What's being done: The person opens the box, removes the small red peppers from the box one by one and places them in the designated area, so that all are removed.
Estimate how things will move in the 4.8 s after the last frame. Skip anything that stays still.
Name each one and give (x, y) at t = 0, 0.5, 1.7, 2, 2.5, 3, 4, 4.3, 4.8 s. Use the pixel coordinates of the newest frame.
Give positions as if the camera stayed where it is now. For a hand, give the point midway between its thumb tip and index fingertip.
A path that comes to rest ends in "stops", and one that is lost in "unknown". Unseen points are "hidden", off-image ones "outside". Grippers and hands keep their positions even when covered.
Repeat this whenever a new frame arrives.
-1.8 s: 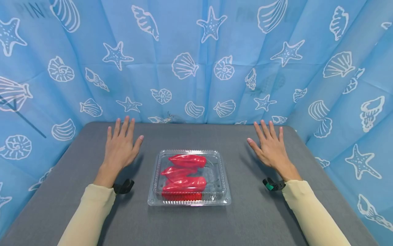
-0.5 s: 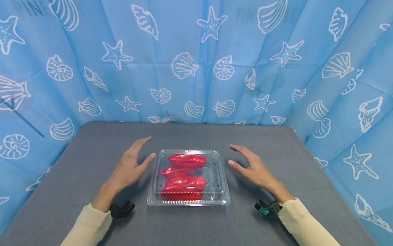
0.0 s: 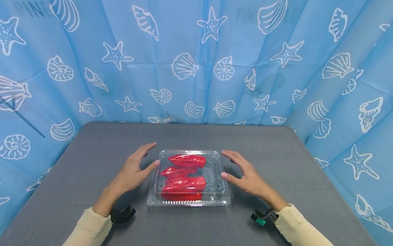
clear plastic clamshell box: (189, 178) (189, 178) (189, 169) (189, 168) stops
small red pepper: (189, 161) (189, 161) (189, 153) stops
small red pepper: (186, 184) (186, 184) (186, 175) (186, 174) stops
left hand: (162, 154) (168, 160) (169, 150) (167, 154) (173, 167) stops
right hand: (225, 164) (220, 167) (220, 157) (220, 157) (220, 154) (220, 157) (211, 172) stops

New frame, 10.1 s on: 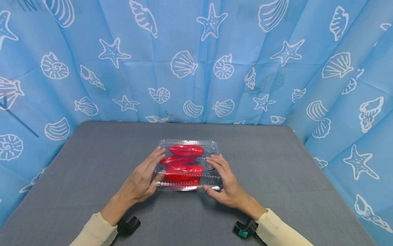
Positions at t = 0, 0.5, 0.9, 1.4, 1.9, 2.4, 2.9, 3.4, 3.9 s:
small red pepper: (187, 150) (187, 150) (186, 150) (185, 151) (186, 154) (186, 157) (187, 160) (189, 164) (188, 165)
small red pepper: (184, 171) (184, 171) (184, 171) (183, 173) (182, 175) (183, 178) (183, 183) (184, 189) (181, 190)
left hand: (170, 164) (169, 164) (168, 164) (167, 164) (165, 160) (165, 148) (168, 133) (161, 123) (162, 120)
right hand: (209, 173) (211, 172) (212, 172) (214, 168) (217, 163) (220, 148) (221, 135) (224, 123) (221, 117)

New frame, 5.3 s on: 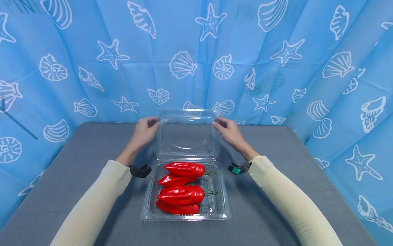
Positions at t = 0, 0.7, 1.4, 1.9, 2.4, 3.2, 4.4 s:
left hand: (163, 122) (165, 125) (165, 129) (165, 134) (164, 132) (162, 129) (163, 152)
right hand: (217, 120) (214, 123) (213, 128) (214, 128) (216, 126) (218, 131) (205, 154)

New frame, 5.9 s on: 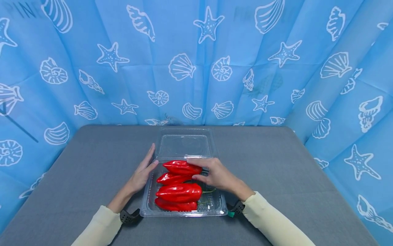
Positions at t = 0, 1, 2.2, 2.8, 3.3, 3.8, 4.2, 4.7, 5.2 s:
small red pepper: (183, 167) (209, 139) (227, 143) stops
right hand: (194, 171) (219, 142) (235, 144) (226, 142) (201, 163) (190, 182) (189, 187) (190, 193) (190, 191)

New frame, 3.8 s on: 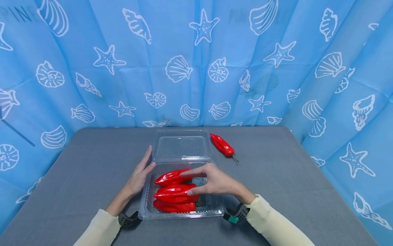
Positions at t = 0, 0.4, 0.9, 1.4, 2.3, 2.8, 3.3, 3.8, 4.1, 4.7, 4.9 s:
small red pepper: (177, 193) (177, 193) (178, 193) (177, 194) (201, 153) (230, 136) (240, 141) (239, 141) stops
right hand: (188, 183) (188, 188) (188, 193) (188, 191) (211, 154) (238, 138) (248, 142) (247, 143) (247, 139) (225, 141) (215, 148)

